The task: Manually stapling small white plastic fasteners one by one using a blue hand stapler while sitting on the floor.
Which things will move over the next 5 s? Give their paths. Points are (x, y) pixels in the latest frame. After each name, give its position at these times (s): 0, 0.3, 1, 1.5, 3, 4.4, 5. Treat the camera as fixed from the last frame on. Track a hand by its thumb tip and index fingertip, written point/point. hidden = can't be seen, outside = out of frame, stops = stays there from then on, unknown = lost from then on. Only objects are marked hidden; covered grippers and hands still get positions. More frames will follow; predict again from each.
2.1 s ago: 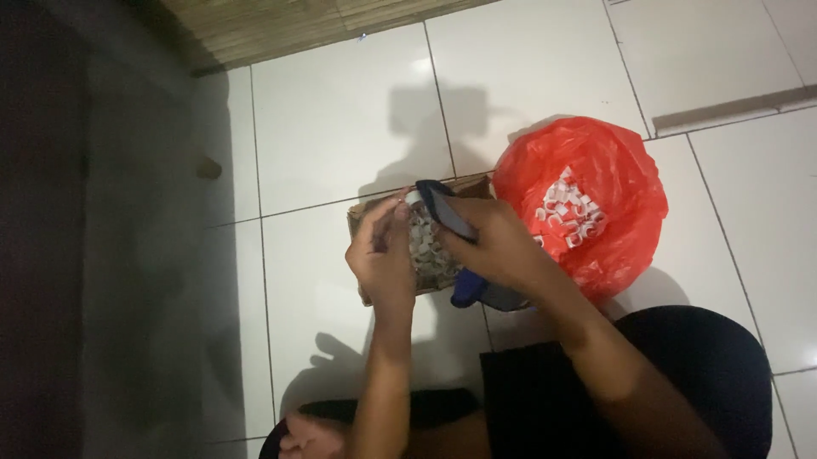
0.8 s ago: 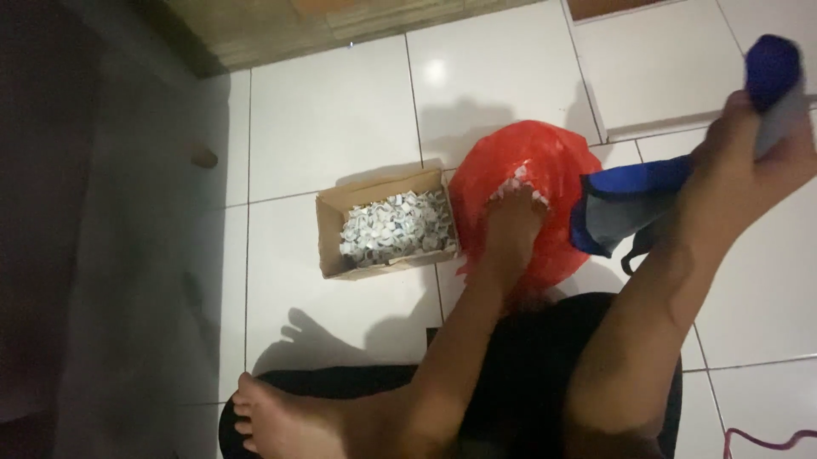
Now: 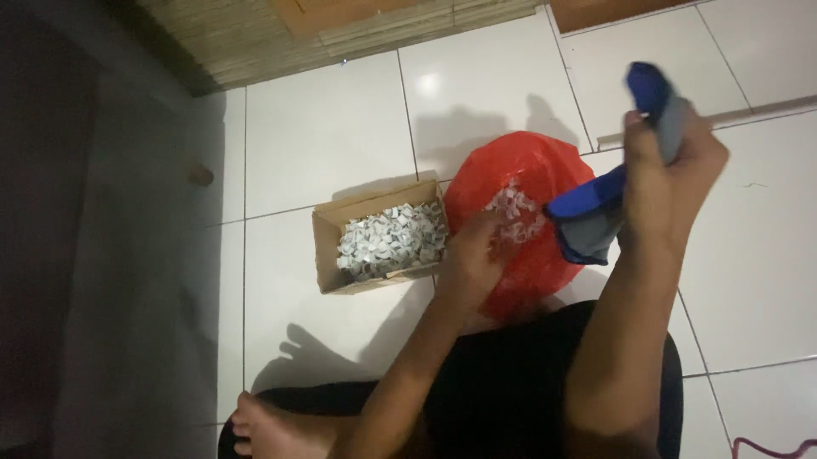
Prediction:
blue and grey cloth: (619, 189) (519, 212) (402, 223) (391, 229) (389, 227) (427, 222) (404, 231)
small white plastic clip: hidden (423, 209) (356, 196) (357, 207) (354, 203) (355, 193) (349, 194)
left hand: (514, 243)/(509, 218) (427, 219)/(414, 202) (360, 206)/(355, 197) (358, 212)/(369, 203) (352, 202)/(352, 200) (364, 205)/(349, 188) (354, 199)/(342, 184)
right hand: (630, 123)/(631, 127) (493, 206)/(496, 189) (393, 237)/(385, 208) (398, 245)/(380, 217) (371, 241)/(360, 216) (408, 192)/(409, 183) (384, 221)/(374, 200)

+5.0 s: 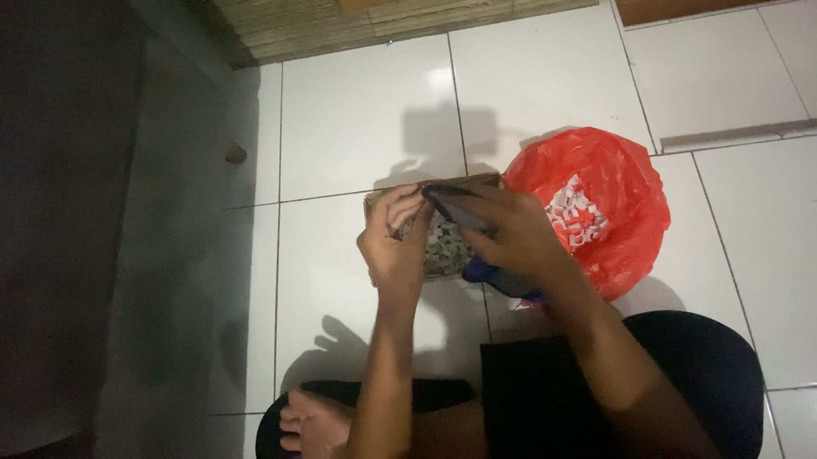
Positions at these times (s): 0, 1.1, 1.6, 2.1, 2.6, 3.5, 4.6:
small white plastic clip: (423, 194) (426, 197) (433, 200) (439, 201) (434, 196) (436, 191) (432, 187)
left hand: (428, 200)/(415, 183) (426, 198)/(418, 197) (430, 205)/(419, 200) (430, 197)/(420, 192) (426, 197)/(427, 193) stops
right hand: (459, 226)/(448, 202) (455, 233)/(449, 204) (463, 225)/(453, 201) (476, 217)/(476, 197) (460, 227)/(457, 208) (460, 222)/(454, 194) (457, 220)/(453, 198)

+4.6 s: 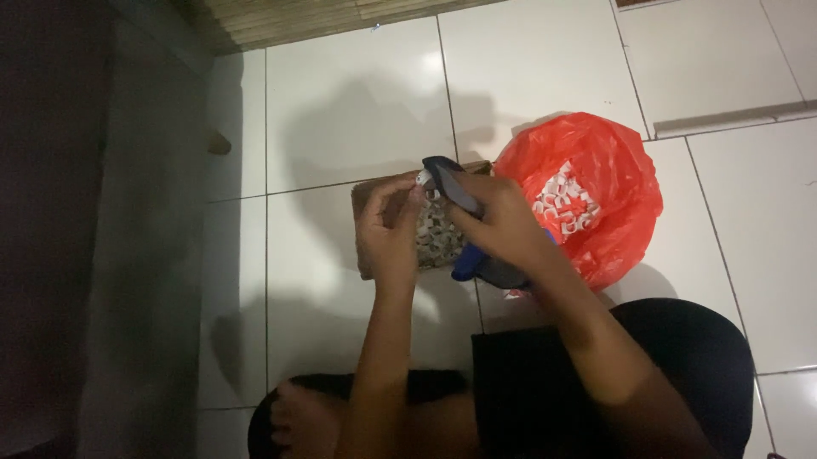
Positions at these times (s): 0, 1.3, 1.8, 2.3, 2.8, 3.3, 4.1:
blue and grey cloth: (472, 219) (704, 195) (681, 188) (668, 185) (648, 179) (476, 217) (486, 227)
left hand: (420, 190)/(415, 187) (573, 274)/(568, 254) (574, 279)/(548, 253) (550, 263)/(553, 235) (466, 200)/(470, 175) (398, 185)/(397, 176) (402, 183)/(402, 192)
right hand: (448, 211)/(444, 189) (776, 103)/(783, 89) (730, 97)/(715, 103) (708, 102)/(695, 107) (687, 130)/(687, 125) (455, 224)/(436, 192) (431, 232)/(418, 204)

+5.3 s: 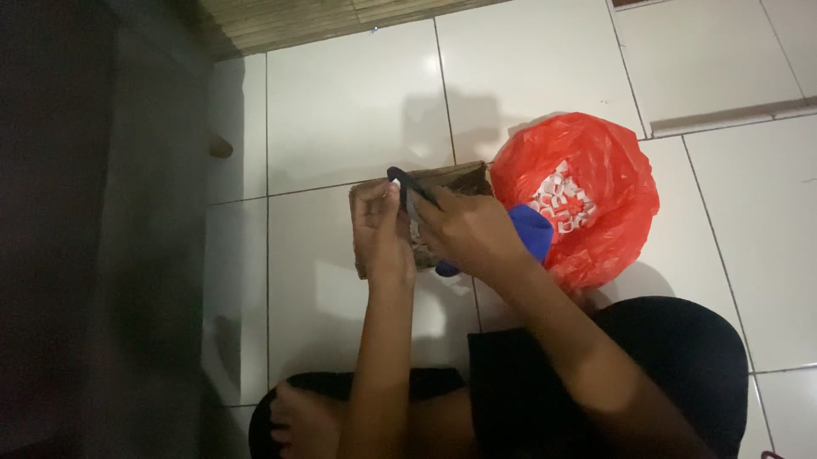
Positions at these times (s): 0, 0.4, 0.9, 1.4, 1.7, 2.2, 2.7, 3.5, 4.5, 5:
blue and grey cloth: (479, 223) (474, 229) (466, 235) (469, 223) (475, 216) (462, 219) stops
left hand: (388, 180)/(386, 188) (381, 180)/(390, 175) (388, 192)/(394, 177) (389, 185)/(387, 184) (409, 191)/(375, 165) (411, 190)/(381, 170) (406, 195)/(383, 177) (396, 188)/(397, 182) (403, 186)/(399, 184) (411, 195)/(384, 175)
right hand: (428, 224)/(414, 198) (406, 231)/(411, 231) (426, 225)/(425, 232) (421, 210)/(414, 198) (442, 198)/(446, 184) (432, 211)/(427, 187) (431, 208)/(419, 190) (429, 214)/(428, 201) (433, 212)/(430, 191) (428, 214)/(424, 183)

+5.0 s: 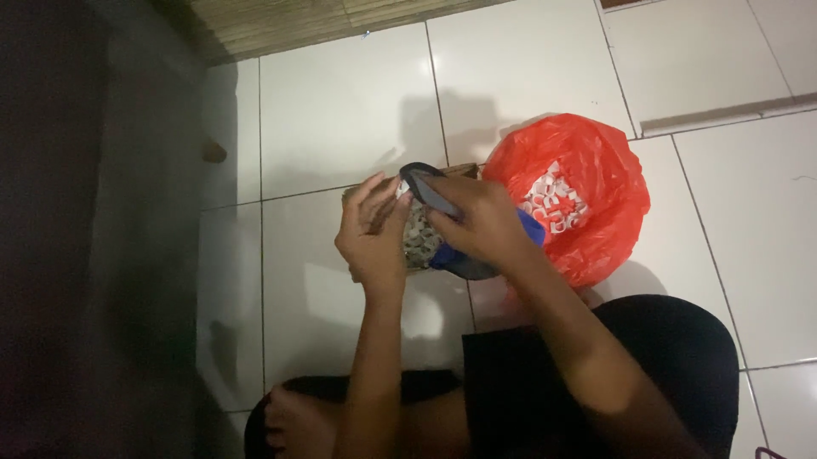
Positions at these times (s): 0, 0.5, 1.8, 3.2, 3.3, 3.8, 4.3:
blue and grey cloth: (460, 221) (461, 221) (547, 184) (675, 169) (644, 177) (494, 219) (474, 220)
small white plastic clip: hidden hidden hidden hidden (544, 199) (426, 185) (404, 186)
left hand: (411, 196)/(383, 177) (405, 188)/(392, 179) (410, 209)/(405, 196) (580, 242)/(577, 220) (545, 213)/(533, 188) (407, 189)/(423, 175) (402, 189)/(414, 171)
right hand: (427, 215)/(423, 184) (428, 216)/(425, 185) (538, 147)/(546, 159) (700, 120)/(706, 119) (659, 144)/(656, 142) (466, 214)/(457, 192) (446, 225)/(433, 199)

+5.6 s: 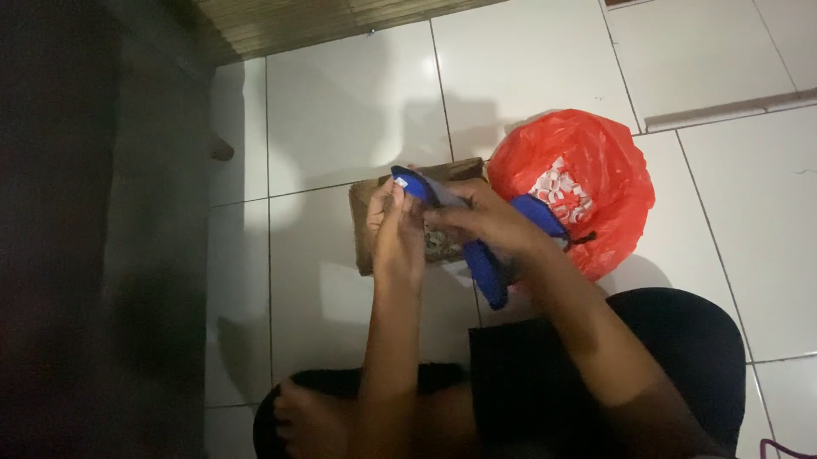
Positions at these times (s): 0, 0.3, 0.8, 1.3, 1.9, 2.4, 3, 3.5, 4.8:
blue and grey cloth: (472, 232) (467, 234) (468, 220) (461, 222) (463, 221) (462, 221) (470, 217) stops
left hand: (393, 182)/(395, 176) (394, 181)/(397, 172) (393, 183)/(391, 179) (393, 181)/(395, 167) (396, 187)/(390, 175) (394, 181)/(389, 174) (401, 185)/(391, 178) (403, 187)/(394, 186) (408, 191)/(401, 186)
right hand: (429, 216)/(436, 224) (429, 211)/(432, 222) (427, 209)/(415, 187) (423, 219)/(414, 191) (419, 210)/(411, 193) (424, 219)/(415, 198) (436, 207)/(430, 193) (434, 206)/(429, 199) (443, 201)/(443, 185)

